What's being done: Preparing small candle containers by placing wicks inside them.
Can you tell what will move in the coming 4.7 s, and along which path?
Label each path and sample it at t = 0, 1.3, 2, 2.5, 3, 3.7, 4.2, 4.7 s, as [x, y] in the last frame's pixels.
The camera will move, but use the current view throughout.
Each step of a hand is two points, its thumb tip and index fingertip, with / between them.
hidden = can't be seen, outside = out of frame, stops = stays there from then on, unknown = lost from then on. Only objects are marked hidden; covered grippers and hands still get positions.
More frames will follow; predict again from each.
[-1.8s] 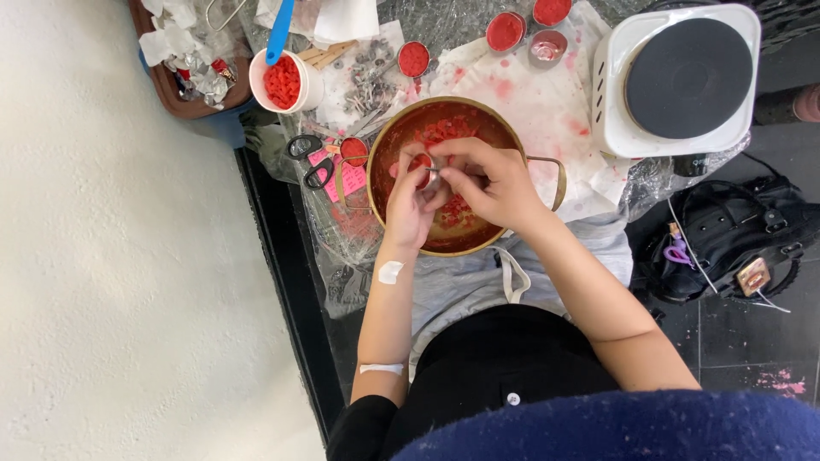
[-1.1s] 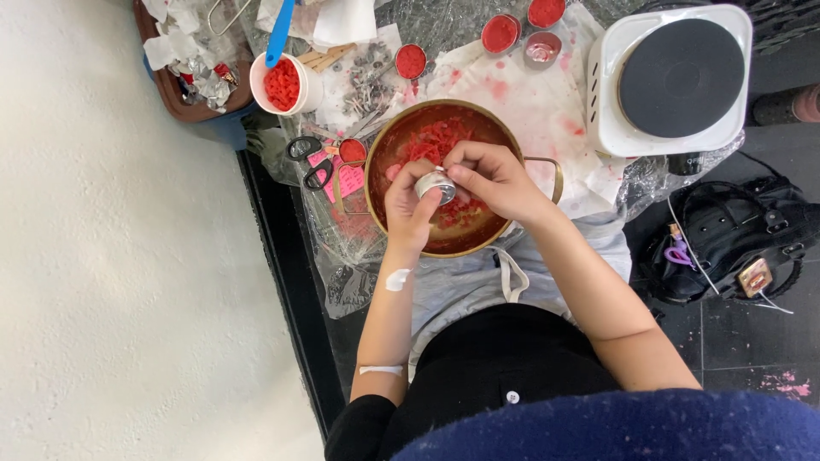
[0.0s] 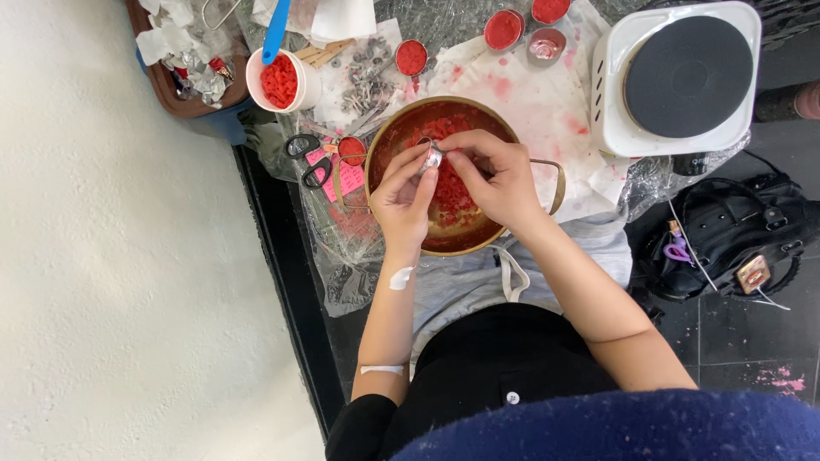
left hand: [433, 171]/[429, 154] [440, 174]/[436, 157] [437, 175]/[435, 159] [444, 175]/[439, 159] [438, 174]/[433, 160] [436, 171]/[430, 154] [449, 179]/[440, 162] [450, 178]/[396, 146]
right hand: [454, 156]/[445, 145] [456, 157]/[447, 149] [456, 162]/[447, 155] [460, 157]/[451, 149] [457, 162]/[448, 153] [456, 168]/[447, 162] [454, 166]/[457, 172] [470, 164]/[457, 166]

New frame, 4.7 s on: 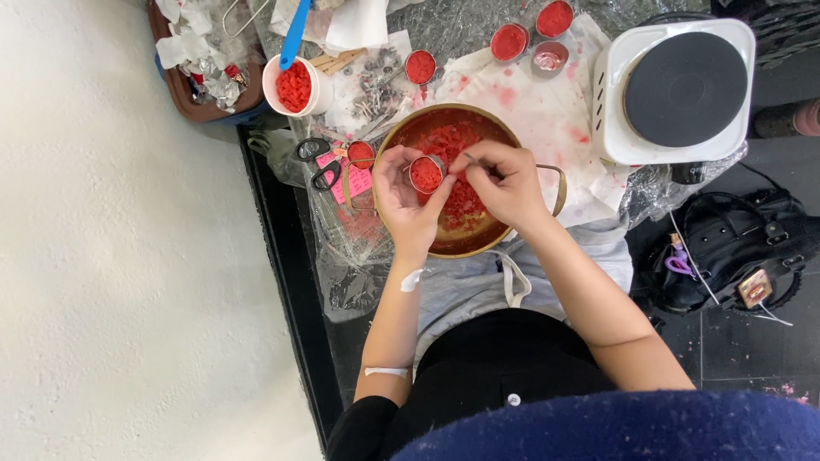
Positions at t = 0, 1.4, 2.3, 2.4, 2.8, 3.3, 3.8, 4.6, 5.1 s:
small metal tealight tin with red wax: [427, 173] [513, 86] stops
small metal tealight tin with red wax: [420, 67] [421, 56] [406, 165] [414, 169] [418, 162] [420, 162] [427, 169] stops
left hand: [453, 180]/[401, 148] [431, 72]/[423, 28] [392, 170]/[418, 154] [406, 176]/[422, 162] [416, 165]/[422, 152] [429, 167]/[425, 150] [434, 177]/[428, 156] [438, 184]/[424, 167] [439, 185]/[426, 166]
right hand: [473, 167]/[459, 169] [486, 120]/[497, 86] [471, 157]/[462, 133] [462, 166]/[457, 154] [457, 177]/[455, 166] [444, 173]/[456, 178] [458, 168]/[458, 161] [452, 181]/[449, 173] [455, 180]/[454, 174]

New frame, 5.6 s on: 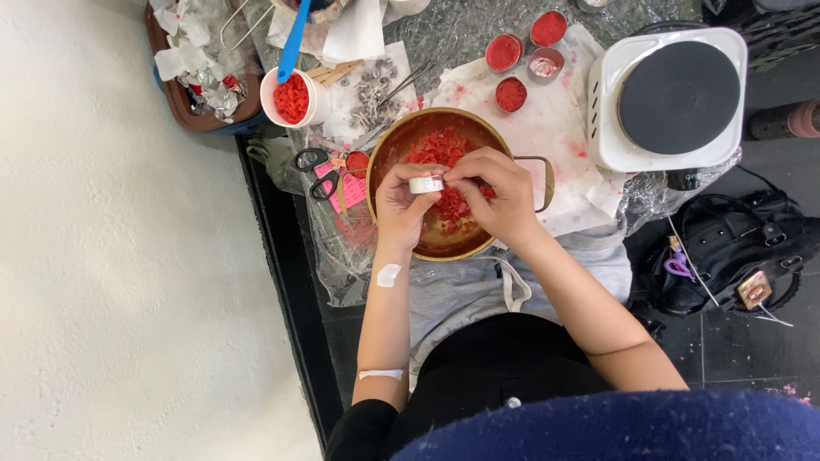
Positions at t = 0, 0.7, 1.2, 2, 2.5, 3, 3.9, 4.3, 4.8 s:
small metal tealight tin with red wax: [427, 184] [426, 190] [421, 187] [427, 190] [425, 190] [426, 193] [394, 172] [394, 185] [408, 182]
thin metal pick tool: [443, 178] [444, 182] [444, 182] [446, 182] hidden hidden [434, 177] [429, 178] [423, 179]
left hand: [440, 194]/[426, 178] [444, 200]/[429, 184] [437, 197]/[422, 180] [443, 200]/[429, 184] [442, 198]/[429, 181] [444, 201]/[432, 186] [364, 169]/[385, 138] [360, 167]/[407, 175] [384, 174]/[410, 164]
right hand: [454, 180]/[455, 174] [457, 185]/[454, 179] [457, 184]/[458, 177] [458, 182]/[457, 176] [454, 194]/[455, 186] [452, 188]/[455, 183] [448, 180]/[449, 177] [443, 172]/[442, 160] [436, 184]/[434, 178]

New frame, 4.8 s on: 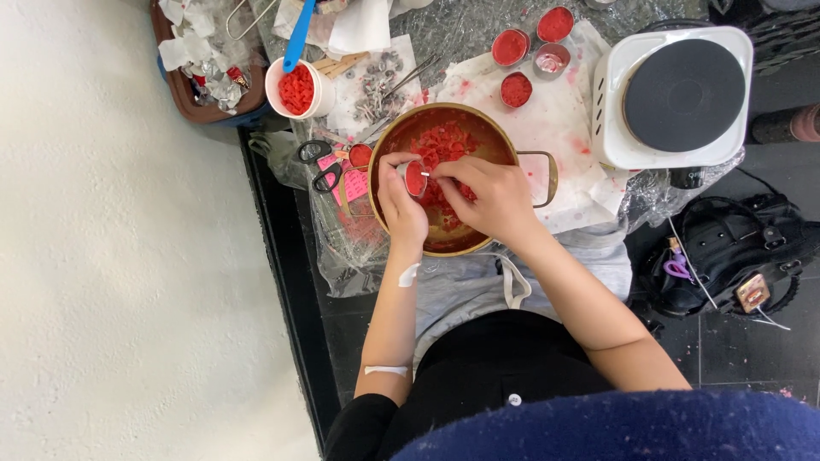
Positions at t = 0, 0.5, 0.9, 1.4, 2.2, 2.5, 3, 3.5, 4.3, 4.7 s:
small metal tealight tin with red wax: [413, 178] [422, 180] [423, 187] [429, 182] [419, 178] [413, 175] [424, 177] [415, 182] [421, 185] [417, 177]
thin metal pick tool: [428, 174] [430, 169] hidden hidden hidden [434, 167] [435, 165] [437, 164] [441, 161] [433, 167]
left hand: [389, 169]/[415, 159] [404, 172]/[419, 164] [396, 172]/[427, 171] [409, 174]/[426, 161] [398, 170]/[414, 159] [395, 173]/[405, 157] [411, 173]/[418, 160] [383, 163]/[420, 162] [393, 170]/[425, 167] [392, 167]/[416, 158]
right hand: [441, 180]/[439, 173] [442, 176]/[440, 167] [444, 177]/[441, 167] [437, 187]/[445, 160] [456, 177]/[434, 164] [442, 174]/[445, 162] [448, 172]/[449, 165] [458, 162]/[447, 145] [454, 169]/[456, 160] [446, 171]/[447, 164]

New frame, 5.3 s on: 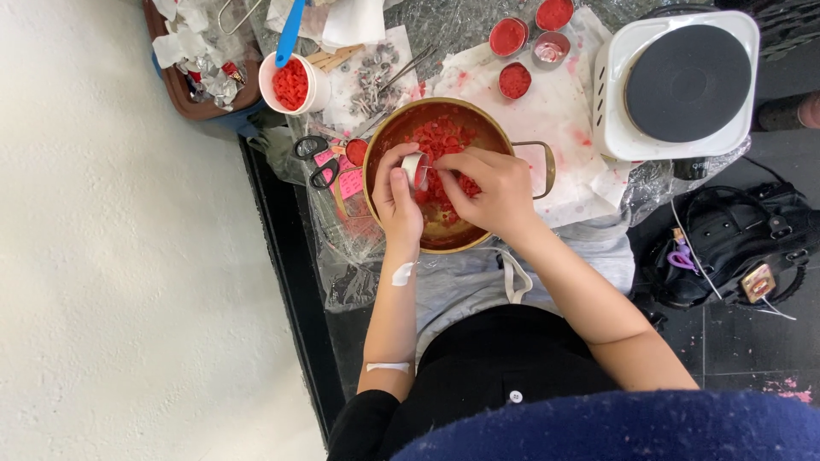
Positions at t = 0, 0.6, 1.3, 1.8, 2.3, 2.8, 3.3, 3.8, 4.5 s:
small metal tealight tin with red wax: [415, 170] [411, 169] [416, 168] [419, 169] [417, 169] [415, 170] [415, 159] [418, 162] [431, 167]
thin metal pick tool: [430, 166] [436, 171] [442, 176] [440, 168] [444, 171] [444, 165] [444, 160] [449, 161] [455, 163]
left hand: [394, 168]/[411, 150] [391, 168]/[411, 151] [415, 175]/[420, 155] [418, 177]/[423, 156] [409, 177]/[423, 158] [418, 180]/[418, 155] [431, 174]/[392, 135] [432, 179]/[402, 131] [417, 187]/[415, 142]
right hand: [445, 171]/[440, 164] [438, 181]/[436, 174] [435, 179]/[454, 180] [445, 170]/[455, 171] [439, 174]/[455, 176] [441, 181]/[457, 180] [457, 157]/[461, 164] [460, 155]/[448, 138] [452, 167]/[456, 166]

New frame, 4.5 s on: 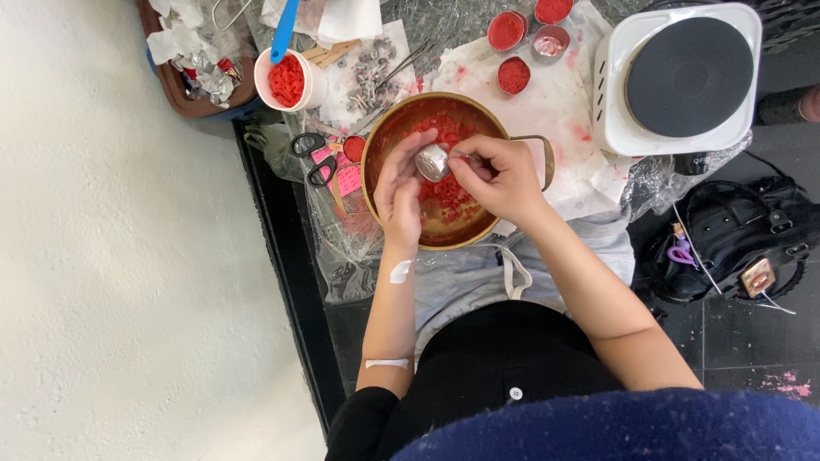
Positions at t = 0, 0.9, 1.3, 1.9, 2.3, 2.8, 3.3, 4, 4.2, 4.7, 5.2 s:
small metal tealight tin with red wax: [432, 161] [417, 171] [416, 171] [420, 171] [421, 169] [416, 168] [413, 169] [423, 163] [416, 151] [420, 157] [424, 158]
thin metal pick tool: [456, 158] [435, 162] [436, 164] [438, 162] [440, 163] [441, 164] [437, 168] [448, 158] [448, 148] [436, 158] [439, 163]
left hand: [417, 182]/[415, 136] [420, 176]/[407, 155] [422, 177]/[410, 156] [424, 178]/[411, 157] [425, 178]/[411, 156] [417, 175]/[402, 156] [409, 176]/[398, 154] [422, 177]/[410, 147] [432, 171]/[400, 130] [440, 169]/[405, 145] [445, 172]/[411, 144]

